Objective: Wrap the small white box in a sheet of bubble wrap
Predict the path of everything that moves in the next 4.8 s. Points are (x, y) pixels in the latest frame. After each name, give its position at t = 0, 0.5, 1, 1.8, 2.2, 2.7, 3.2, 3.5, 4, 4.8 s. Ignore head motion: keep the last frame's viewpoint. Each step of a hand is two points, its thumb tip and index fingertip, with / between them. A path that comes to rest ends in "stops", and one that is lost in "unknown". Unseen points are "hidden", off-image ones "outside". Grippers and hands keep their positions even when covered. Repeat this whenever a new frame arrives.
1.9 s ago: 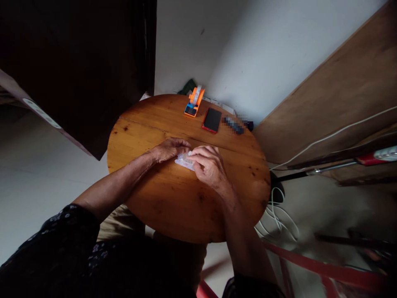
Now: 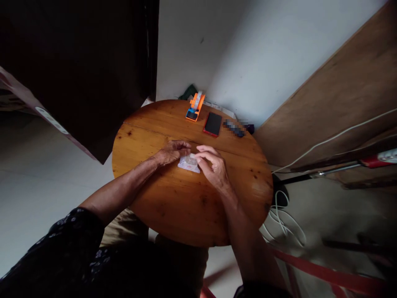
left hand: (192, 152)/(191, 150) (184, 144)/(185, 140) (186, 153)/(189, 148) (189, 151)/(190, 145) (190, 153)/(188, 144) (184, 147)/(182, 140) (186, 152)/(184, 140) (186, 152)/(184, 141) (187, 154)/(185, 142) (187, 157)/(186, 142)
right hand: (197, 158)/(192, 158) (208, 150)/(206, 148) (207, 151)/(204, 151) (207, 151)/(204, 148) (206, 150)/(201, 148) (198, 158)/(197, 148) (202, 148)/(200, 147) (197, 152)/(197, 145) (195, 152)/(192, 143) (191, 148)/(191, 145)

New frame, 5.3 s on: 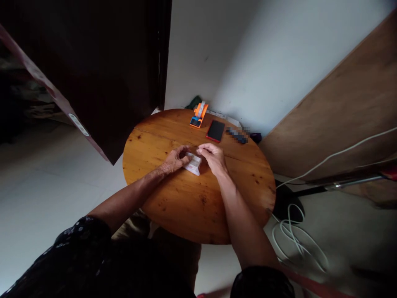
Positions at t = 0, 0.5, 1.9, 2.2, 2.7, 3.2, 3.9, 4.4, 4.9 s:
sheet of bubble wrap: (193, 163) (193, 164) (194, 164) (194, 164) (193, 163) (193, 164) (196, 164) (201, 164) (202, 163)
left hand: (193, 158)/(191, 150) (191, 157)/(191, 152) (190, 158)/(192, 153) (191, 158)/(192, 154) (184, 152)/(184, 145) (188, 159)/(190, 149) (198, 171)/(192, 148) (199, 178)/(198, 150) (199, 179)/(198, 161)
right hand: (198, 150)/(197, 149) (197, 154)/(194, 156) (203, 152)/(195, 149) (201, 156)/(193, 154) (201, 157)/(199, 156) (198, 160)/(197, 160) (206, 149)/(204, 151) (215, 142)/(214, 144) (216, 144)/(215, 145)

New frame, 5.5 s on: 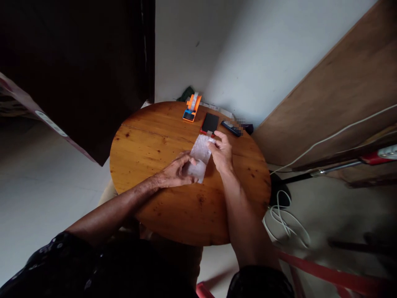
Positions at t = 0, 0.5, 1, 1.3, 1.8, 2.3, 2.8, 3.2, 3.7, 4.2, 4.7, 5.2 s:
sheet of bubble wrap: (199, 158) (193, 161) (195, 160) (198, 154) (197, 155) (196, 152) (194, 163) (197, 158) (191, 162) (188, 158) (192, 158) (193, 160)
small white box: hidden hidden hidden (194, 161) (194, 161) (194, 161) (194, 161) (195, 158) (234, 156) (239, 155) stops
left hand: (197, 180)/(195, 165) (189, 163)/(190, 151) (184, 156)/(188, 148) (182, 151)/(178, 143) (182, 151)/(181, 144) (176, 141)/(177, 134) (183, 154)/(180, 164) (191, 169)/(194, 146) (199, 191)/(201, 160) (199, 182)/(201, 159) (194, 176)/(191, 157) (192, 177)/(189, 154)
right hand: (206, 142)/(212, 132) (202, 142)/(207, 144) (201, 145)/(199, 147) (209, 141)/(211, 146) (209, 151)/(211, 148) (214, 142)/(216, 136) (199, 173)/(198, 177) (193, 166)/(191, 155) (231, 155)/(235, 146) (181, 162)/(177, 161) (205, 165)/(203, 157) (207, 170)/(205, 153)

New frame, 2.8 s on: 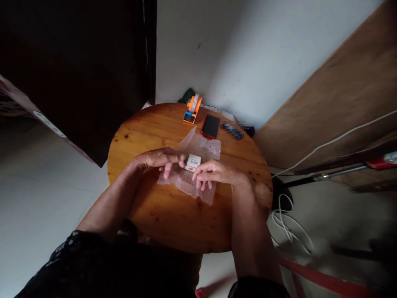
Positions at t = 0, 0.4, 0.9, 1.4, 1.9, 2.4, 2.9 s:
sheet of bubble wrap: (194, 166) (197, 161) (191, 164) (187, 161) (192, 160) (193, 163) (191, 164)
small white box: (193, 162) (194, 161) (235, 159) (239, 159) stops
left hand: (182, 156)/(179, 167) (190, 172)/(193, 148) (198, 195)/(200, 163) (198, 186)/(200, 162) (193, 180)/(190, 160) (191, 180)/(188, 157) (201, 196)/(207, 171)
right hand: (198, 177)/(197, 181) (192, 169)/(190, 157) (231, 159)/(235, 149) (180, 165)/(176, 163) (205, 168)/(202, 160) (206, 173)/(205, 156) (210, 166)/(208, 154)

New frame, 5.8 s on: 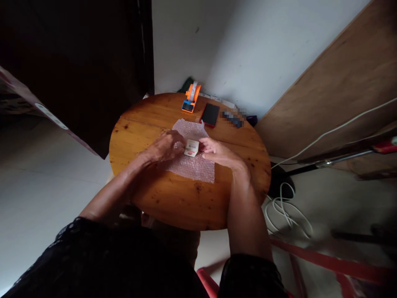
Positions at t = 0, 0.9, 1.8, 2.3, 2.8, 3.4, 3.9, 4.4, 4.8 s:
sheet of bubble wrap: (191, 152) (197, 141) (195, 142) (197, 145) (197, 144) (194, 141) (191, 141) (192, 141) (201, 138)
left hand: (182, 150)/(185, 148) (183, 139)/(184, 139) (191, 142)/(186, 142) (191, 143)/(185, 143) (191, 144)/(185, 143) (186, 143)/(183, 141) (173, 142)/(172, 141) (174, 143)/(172, 145) (188, 147)/(189, 148)
right hand: (202, 156)/(195, 146) (210, 135)/(203, 139) (203, 146)/(206, 149) (204, 148)/(207, 154) (203, 149)/(206, 149) (190, 152)/(187, 150) (187, 152)/(183, 148) (186, 152)/(183, 147) (191, 152)/(187, 140)

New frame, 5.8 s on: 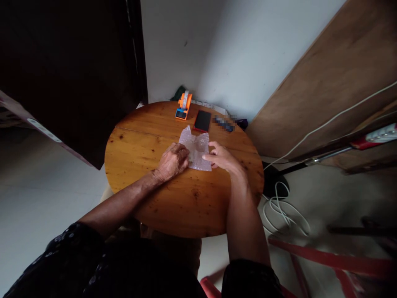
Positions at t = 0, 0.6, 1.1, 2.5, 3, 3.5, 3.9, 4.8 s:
sheet of bubble wrap: (195, 150) (194, 149) (188, 145) (189, 147) (191, 148) (193, 144) (189, 155) (188, 162)
left hand: (187, 158)/(190, 155) (188, 158)/(189, 156) (189, 159)/(190, 153) (185, 160)/(191, 152) (185, 160)/(192, 153) (185, 161)/(194, 154) (186, 160)/(184, 149) (181, 169)/(186, 158)
right hand: (202, 156)/(204, 145) (199, 153)/(200, 139) (188, 148)/(191, 138) (196, 146)/(195, 134) (188, 145)/(191, 143) (189, 146)/(191, 145) (192, 155)/(191, 156) (192, 164)/(186, 158)

